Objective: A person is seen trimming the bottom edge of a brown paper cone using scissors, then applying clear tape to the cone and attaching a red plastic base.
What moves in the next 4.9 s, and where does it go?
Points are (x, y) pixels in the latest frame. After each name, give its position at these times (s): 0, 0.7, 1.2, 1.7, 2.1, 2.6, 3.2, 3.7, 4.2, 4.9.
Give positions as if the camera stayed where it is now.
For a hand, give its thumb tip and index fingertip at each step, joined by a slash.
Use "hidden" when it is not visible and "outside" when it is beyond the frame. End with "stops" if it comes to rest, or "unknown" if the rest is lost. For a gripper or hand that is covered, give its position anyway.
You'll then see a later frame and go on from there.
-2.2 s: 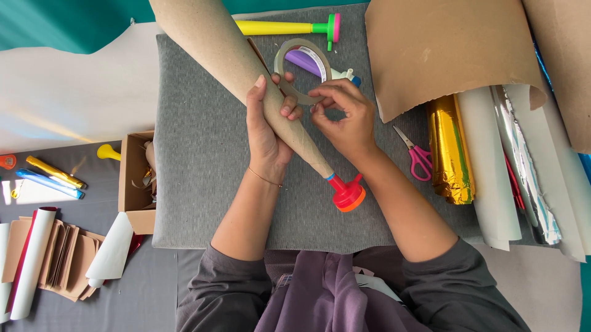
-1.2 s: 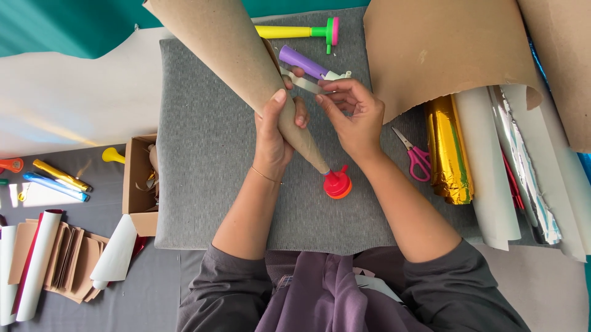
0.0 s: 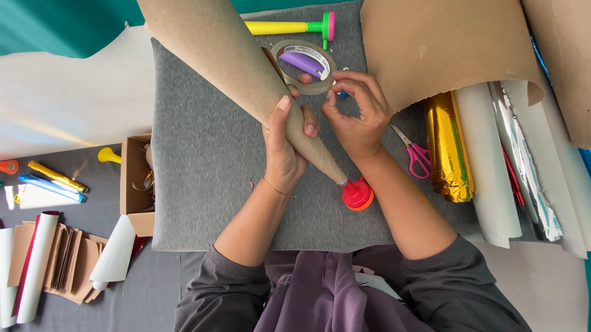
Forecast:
brown paper cone with red horn base: (248, 76) (248, 76) (231, 77) (231, 71) (235, 69) (220, 73) (253, 80) (297, 85) (318, 81) (292, 84)
roll of clear tape: (304, 67) (304, 65) (293, 76) (292, 88) (291, 83) (285, 71) (309, 88) (327, 151) (344, 153) (341, 157)
left hand: (283, 95)/(292, 89) (288, 98)/(296, 91) (258, 95)/(269, 85) (282, 98)/(283, 91) (287, 105)/(291, 91) (248, 89)/(260, 85) (258, 83)/(266, 93) (303, 122)/(305, 128) (321, 133)/(323, 136) (300, 126)/(313, 122)
right hand: (332, 88)/(332, 89) (335, 87)/(335, 90) (339, 92)/(344, 86) (311, 100)/(314, 101) (307, 106)/(311, 102) (318, 99)/(321, 100) (347, 83)/(349, 85) (341, 127)/(343, 124) (346, 136)/(350, 130) (357, 142)/(370, 138)

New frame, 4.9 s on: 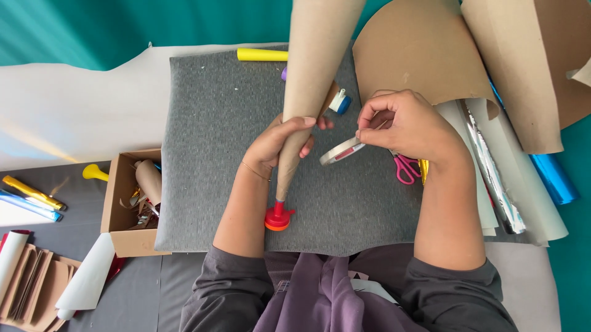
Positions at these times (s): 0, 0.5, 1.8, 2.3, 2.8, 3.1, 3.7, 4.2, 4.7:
brown paper cone with red horn base: (308, 88) (313, 85) (335, 93) (336, 94) (338, 92) (331, 91) (325, 88) (323, 88) (336, 91)
roll of clear tape: (343, 150) (360, 133) (347, 149) (346, 152) (348, 139) (345, 139) (345, 140) (345, 135) (351, 147)
pink-handled scissors: (401, 163) (401, 163) (401, 163) (401, 163) (401, 163) (395, 163) (386, 164) (387, 153) (379, 151)
left hand: (313, 120)/(321, 121) (316, 123)/(322, 129) (335, 136)/(336, 143) (336, 137)/(336, 142) (334, 137)/(335, 142) (336, 129)/(336, 133) (324, 125)/(332, 124) (329, 113)/(331, 113) (339, 125)/(341, 128)
right hand: (356, 138)/(367, 135) (368, 125)/(373, 122) (367, 131)/(366, 127) (369, 130)/(369, 123) (377, 113)/(376, 109) (382, 140)/(387, 133) (401, 180)/(401, 168) (395, 175)/(391, 154) (389, 173)/(389, 149)

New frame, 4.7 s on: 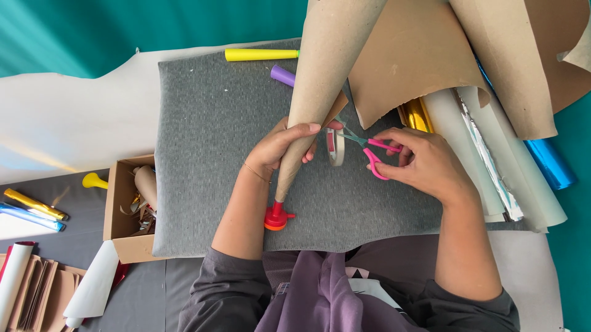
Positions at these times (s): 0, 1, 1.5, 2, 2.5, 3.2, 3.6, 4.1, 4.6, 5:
brown paper cone with red horn base: (317, 88) (324, 93) (268, 87) (251, 89) (254, 84) (255, 92) (268, 93) (275, 91) (278, 90) (281, 89)
roll of clear tape: (335, 145) (333, 151) (316, 153) stops
pink-handled scissors: (368, 146) (367, 146) (373, 142) (347, 134) (345, 125) stops
left hand: (321, 123)/(325, 125) (328, 127)/(331, 132) (265, 96)/(293, 86) (241, 94)/(280, 86) (245, 101)/(280, 83) (245, 98)/(288, 88) (258, 102)/(292, 91) (266, 103)/(297, 92) (269, 105)/(299, 92) (275, 106)/(304, 99)
right hand: (378, 168)/(377, 143) (381, 159)/(372, 141) (376, 162)/(388, 144) (346, 145)/(364, 144) (308, 93)/(297, 81) (306, 70)/(307, 71) (309, 66)/(313, 64) stops

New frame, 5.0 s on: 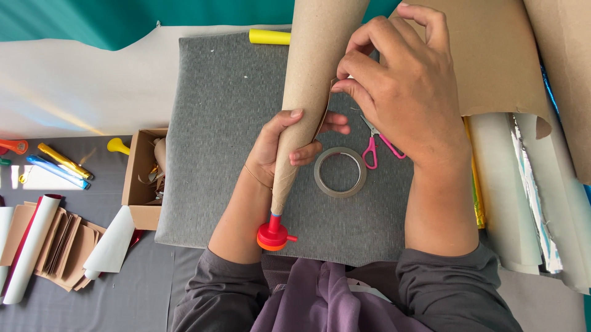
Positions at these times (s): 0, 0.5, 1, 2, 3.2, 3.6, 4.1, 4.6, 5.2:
brown paper cone with red horn base: (307, 92) (309, 94) (315, 95) (329, 101) (301, 98) (230, 96) (170, 95) (198, 89) (217, 81)
left hand: (298, 112)/(333, 103) (301, 114)/(330, 108) (310, 115)/(335, 114) (313, 133)/(344, 133) (279, 129)/(321, 124) (208, 79)/(236, 57) (173, 90)/(192, 71) (173, 98)/(188, 54) (227, 84)/(225, 54)
right hand: (338, 72)/(349, 75) (339, 71)/(347, 75) (343, 69)/(351, 71) (359, 74)/(383, 57) (325, 58)/(333, 4) (300, 87)/(310, 43) (277, 163)/(272, 128) (304, 150)/(291, 142) (291, 150)/(286, 142)

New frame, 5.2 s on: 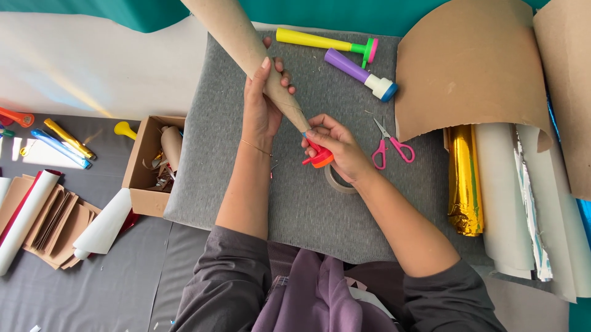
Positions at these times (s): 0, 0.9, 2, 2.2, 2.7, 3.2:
brown paper cone with red horn base: (257, 61) (233, 61) (318, 232) (326, 262) (286, 237) (299, 237)
pink-handled scissors: (389, 142) (389, 142) (389, 142) (389, 142) (389, 142) (392, 158)
left hand: (268, 63)/(266, 40) (264, 120)/(238, 84) (276, 246)/(268, 207) (297, 302)/(298, 216) (274, 282)/(267, 241) (280, 258)/(268, 230)
right hand: (312, 135)/(307, 128) (331, 122)/(327, 100) (340, 250)/(354, 208) (327, 297)/(335, 239) (391, 178)/(395, 162) (388, 175)/(408, 174)

